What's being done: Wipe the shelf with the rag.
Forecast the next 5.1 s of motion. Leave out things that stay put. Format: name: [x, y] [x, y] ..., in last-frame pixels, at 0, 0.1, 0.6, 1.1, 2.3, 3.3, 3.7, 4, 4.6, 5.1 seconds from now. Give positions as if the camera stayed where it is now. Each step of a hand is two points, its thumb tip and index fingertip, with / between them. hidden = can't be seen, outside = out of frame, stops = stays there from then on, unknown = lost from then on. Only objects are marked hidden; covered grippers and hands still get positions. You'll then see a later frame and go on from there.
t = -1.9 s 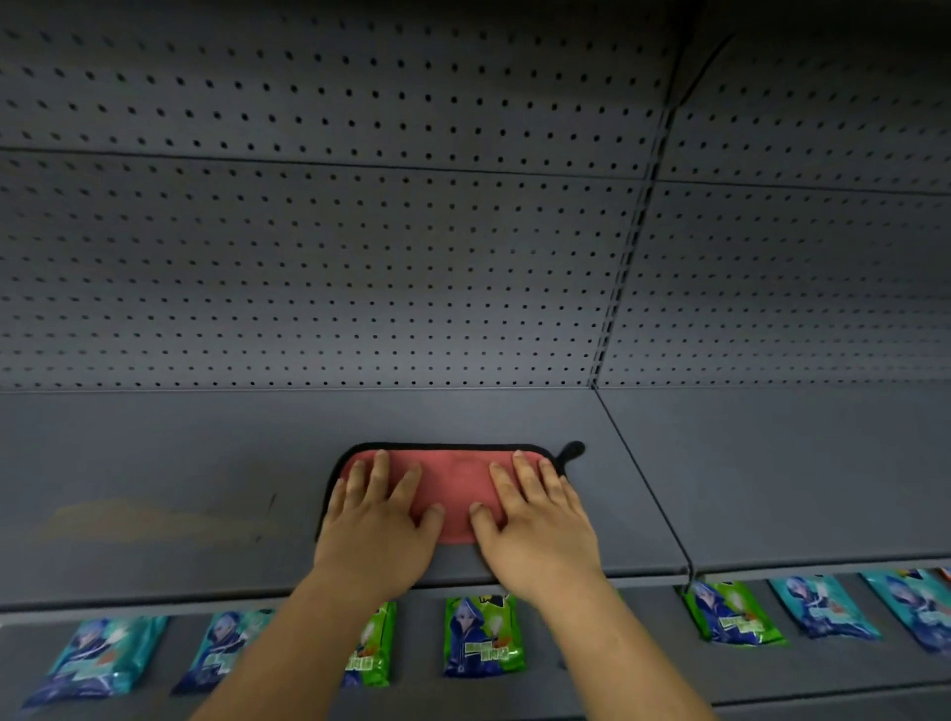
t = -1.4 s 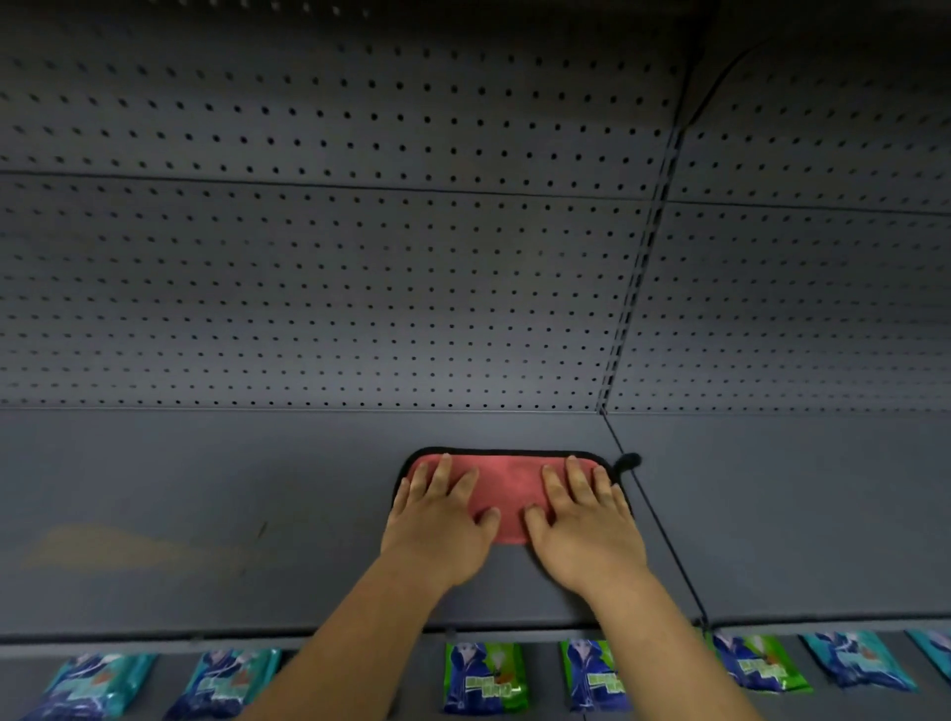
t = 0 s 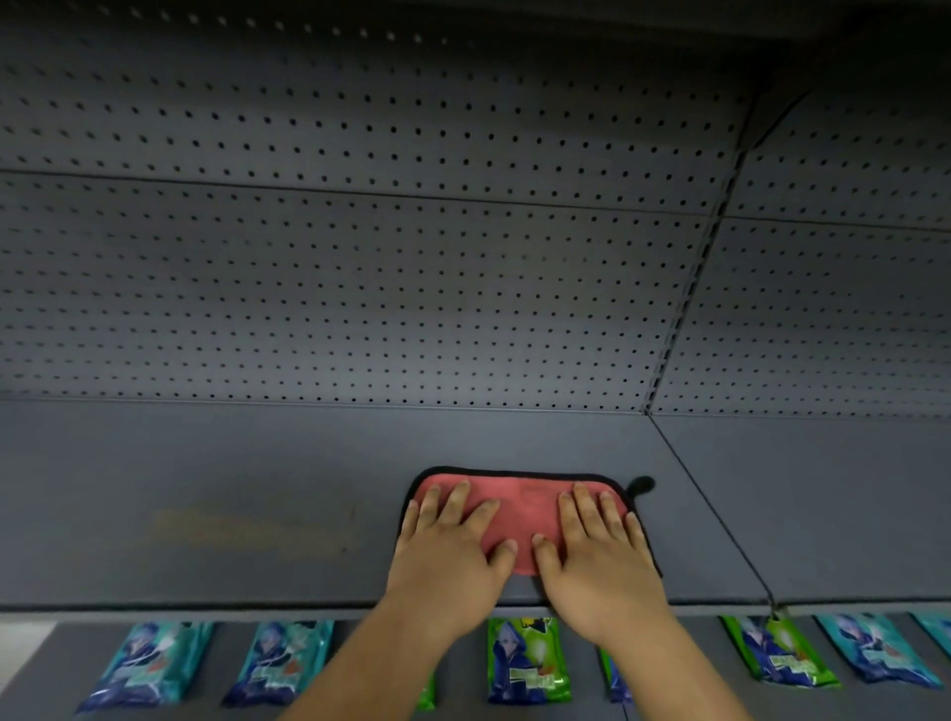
pink rag with black trim: [523, 520] [490, 530] [248, 525] [331, 493] [86, 493] [258, 527] [23, 534] outside [255, 523] [264, 463]
left hand: [512, 533]/[492, 484] [476, 541]/[460, 489] [215, 542]/[237, 483] [319, 498]/[316, 453] [60, 503]/[69, 455] [233, 538]/[242, 483] outside/[25, 490] outside [232, 531]/[240, 475] [238, 470]/[249, 430]
right hand: [540, 528]/[566, 483] [503, 534]/[536, 490] [255, 534]/[295, 483] [344, 497]/[378, 457] [85, 497]/[140, 453] [244, 537]/[309, 486] [0, 540]/[106, 485] outside/[48, 476] [259, 527]/[321, 479] [265, 461]/[315, 428]

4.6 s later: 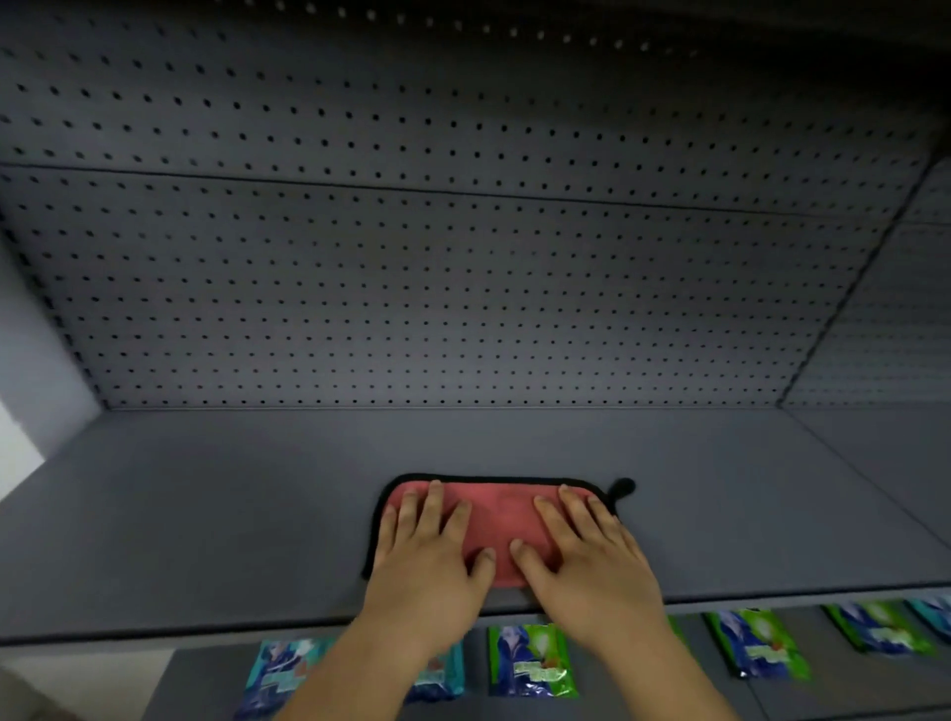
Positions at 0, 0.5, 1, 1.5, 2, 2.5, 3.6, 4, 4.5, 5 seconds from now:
pink rag with black trim: [498, 529] [464, 469] [289, 451] [315, 454] [313, 492] [33, 544] [210, 467] [180, 441] [365, 452] [382, 503]
left hand: [488, 538]/[462, 482] [449, 477]/[436, 436] [274, 457]/[268, 417] [301, 462]/[297, 421] [291, 504]/[289, 454] outside/[13, 495] [190, 477]/[189, 432] [167, 444]/[166, 408] [355, 461]/[345, 423] [373, 518]/[356, 469]
right hand: [516, 533]/[540, 483] [473, 467]/[498, 432] [294, 454]/[331, 417] [328, 458]/[362, 422] [320, 500]/[361, 454] [30, 553]/[113, 488] [220, 468]/[267, 428] [186, 445]/[229, 409] [385, 456]/[415, 421] [409, 511]/[440, 461]

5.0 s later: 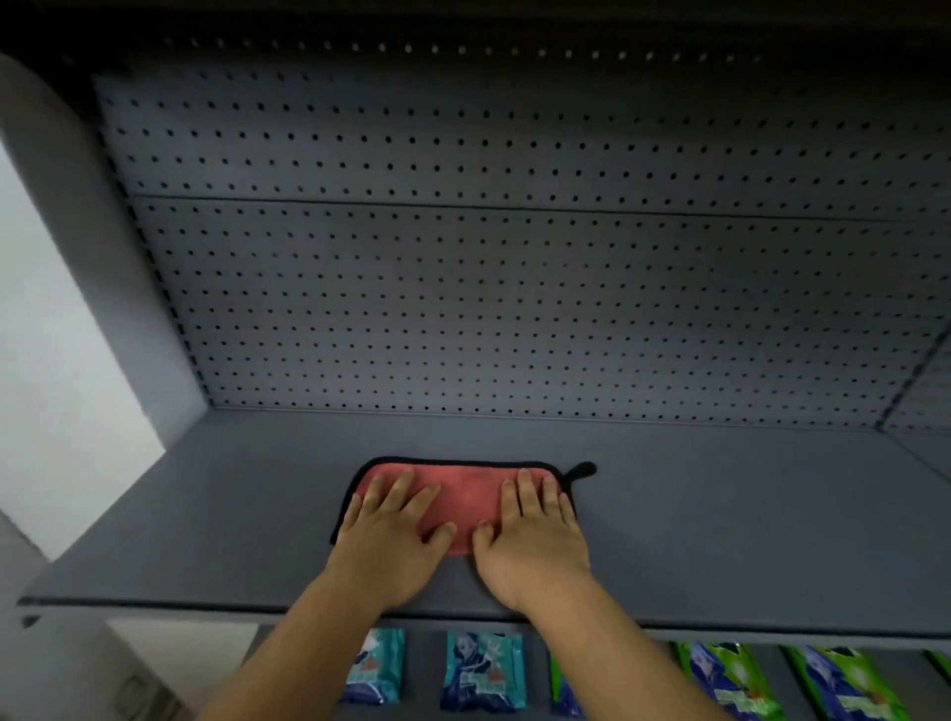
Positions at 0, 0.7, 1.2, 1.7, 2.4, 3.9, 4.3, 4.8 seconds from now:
pink rag with black trim: [458, 505] [460, 563] [726, 558] [608, 524] [673, 455] [846, 568] outside outside
left hand: [451, 519]/[433, 472] [465, 595]/[449, 516] [736, 575]/[694, 516] [623, 538]/[565, 487] [676, 458]/[641, 426] [899, 597]/[790, 521] outside/[929, 532] outside/[933, 535]
right hand: [485, 515]/[512, 469] [497, 579]/[493, 503] [773, 564]/[751, 508] [635, 527]/[629, 482] [705, 459]/[703, 429] [889, 579]/[860, 521] outside outside

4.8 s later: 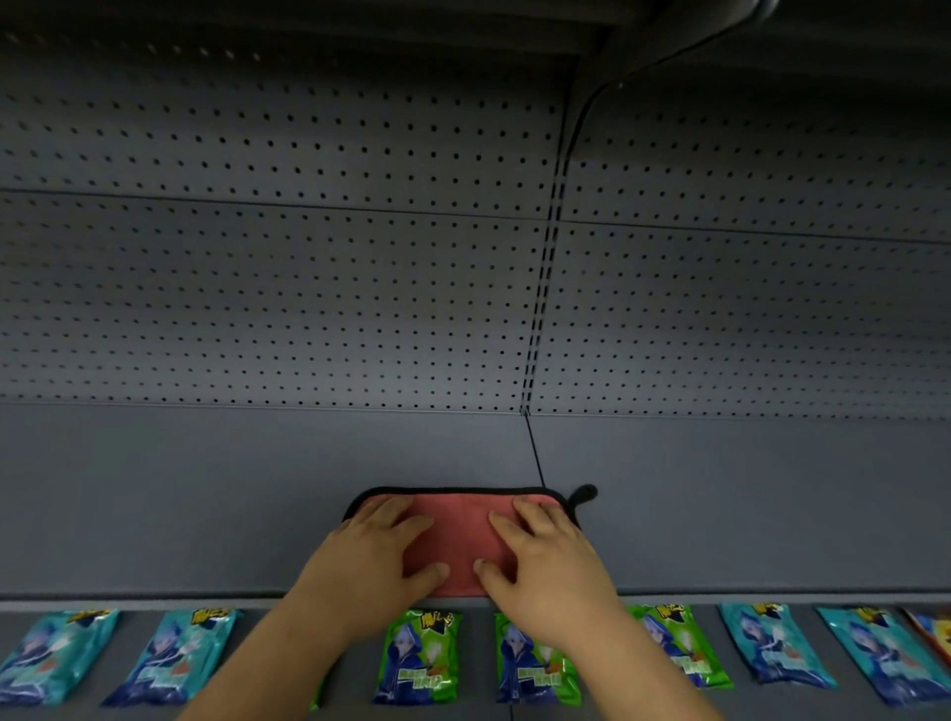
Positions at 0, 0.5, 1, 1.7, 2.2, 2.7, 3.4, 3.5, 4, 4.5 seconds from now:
pink rag with black trim: [458, 541] [454, 545] [457, 534] [817, 557] outside outside outside outside outside outside
left hand: [446, 567]/[437, 504] [443, 550]/[444, 520] [431, 572]/[434, 545] [713, 498]/[694, 482] [936, 454]/[927, 448] outside outside outside outside outside
right hand: [476, 558]/[488, 504] [482, 568]/[483, 548] [485, 560]/[485, 535] [776, 514]/[759, 492] outside outside outside outside outside outside

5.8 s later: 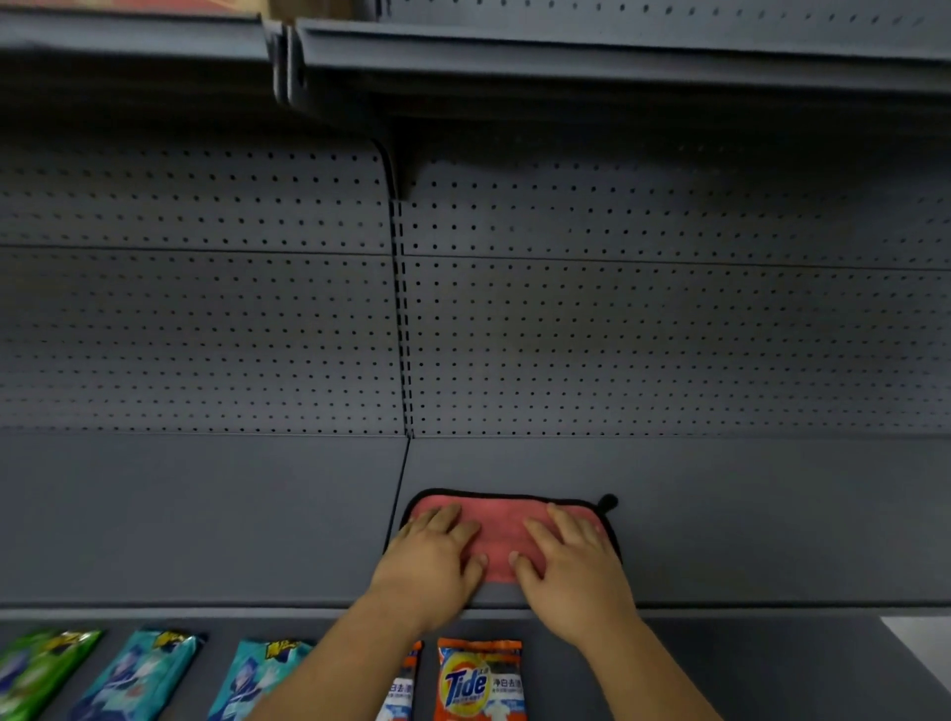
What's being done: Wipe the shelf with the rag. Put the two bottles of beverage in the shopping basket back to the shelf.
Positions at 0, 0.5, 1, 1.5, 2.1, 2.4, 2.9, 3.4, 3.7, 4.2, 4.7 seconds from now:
pink rag with black trim: [504, 537] [462, 562] [118, 619] hidden hidden hidden hidden hidden hidden hidden hidden
left hand: [484, 552]/[477, 510] [390, 525]/[393, 499] outside outside unknown
right hand: [514, 547]/[528, 510] [431, 535]/[456, 495] outside outside unknown

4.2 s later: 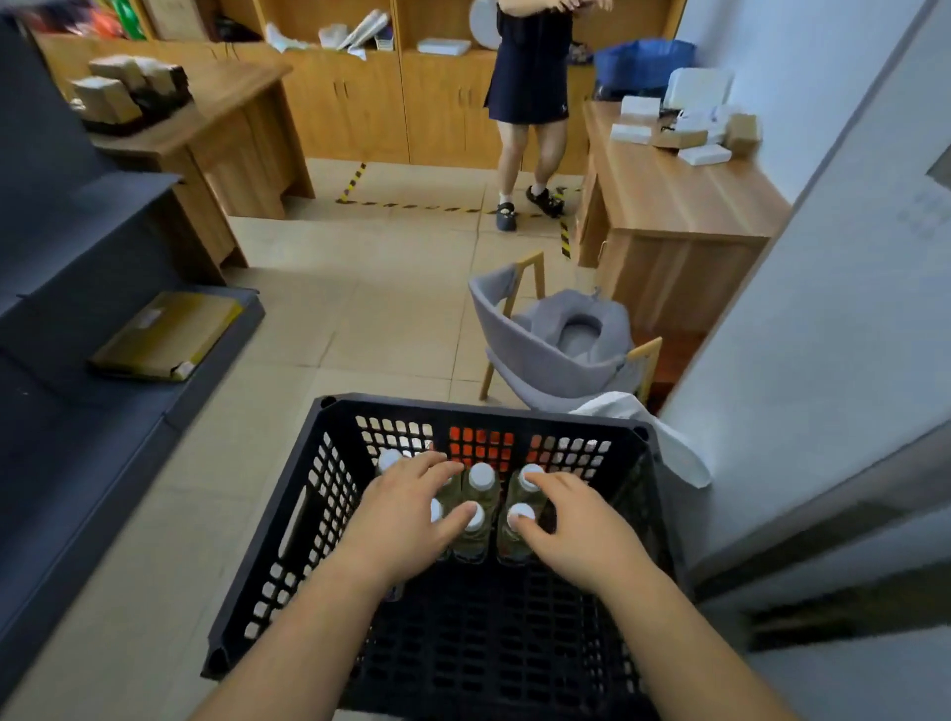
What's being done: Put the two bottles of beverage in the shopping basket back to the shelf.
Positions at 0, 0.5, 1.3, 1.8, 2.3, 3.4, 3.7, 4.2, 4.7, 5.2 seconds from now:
tea bottle with white cap: [471, 537] [477, 532] [476, 532] [471, 496] [591, 626] hidden hidden hidden hidden hidden
tea bottle with white cap: [514, 537] [514, 532] [517, 533] [550, 525] outside hidden hidden hidden hidden hidden
left hand: [474, 500]/[463, 457] [485, 522]/[486, 491] [467, 546]/[474, 517] [483, 470]/[503, 436] [675, 645]/[743, 591] unknown
right hand: [511, 507]/[524, 463] [505, 529]/[512, 489] [518, 526]/[513, 499] [553, 505]/[552, 462] outside unknown

